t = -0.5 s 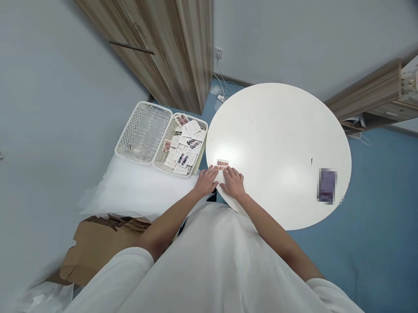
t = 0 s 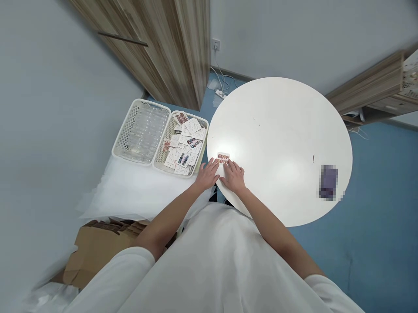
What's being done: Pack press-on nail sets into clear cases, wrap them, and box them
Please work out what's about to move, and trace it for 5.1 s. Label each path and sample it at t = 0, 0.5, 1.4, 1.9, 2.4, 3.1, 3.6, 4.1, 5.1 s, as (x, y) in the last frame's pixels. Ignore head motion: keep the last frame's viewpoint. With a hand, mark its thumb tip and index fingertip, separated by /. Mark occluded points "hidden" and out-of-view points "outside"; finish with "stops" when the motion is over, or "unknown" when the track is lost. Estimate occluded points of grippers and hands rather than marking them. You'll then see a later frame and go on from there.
clear plastic nail case: hidden hidden hidden hidden (133, 149) (168, 178) (247, 205) (295, 204) (293, 205)
left hand: (219, 175)/(221, 165) (216, 187)/(217, 179) (146, 200)/(144, 189) (126, 157)/(124, 146) (128, 153)/(129, 143) (157, 173)/(157, 165) (241, 204)/(237, 197) (294, 207)/(290, 199) (289, 220)/(290, 189)
right hand: (221, 178)/(224, 166) (228, 189)/(228, 176) (165, 186)/(160, 177) (139, 154)/(137, 148) (136, 149)/(138, 150) (174, 181)/(178, 175) (255, 218)/(255, 207) (296, 212)/(297, 205) (306, 212)/(302, 210)

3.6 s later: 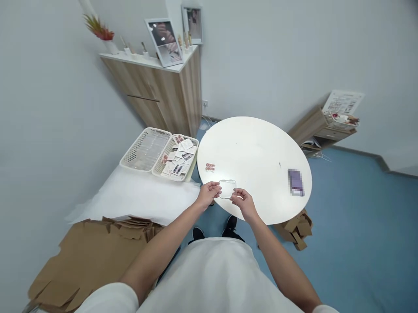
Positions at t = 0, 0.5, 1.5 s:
clear plastic nail case: (227, 189) (265, 189) (264, 189)
left hand: (222, 187)/(220, 185) (264, 190)/(262, 187) (263, 201)/(259, 177)
right hand: (234, 195)/(234, 191) (267, 194)/(267, 190) (273, 192)/(273, 194)

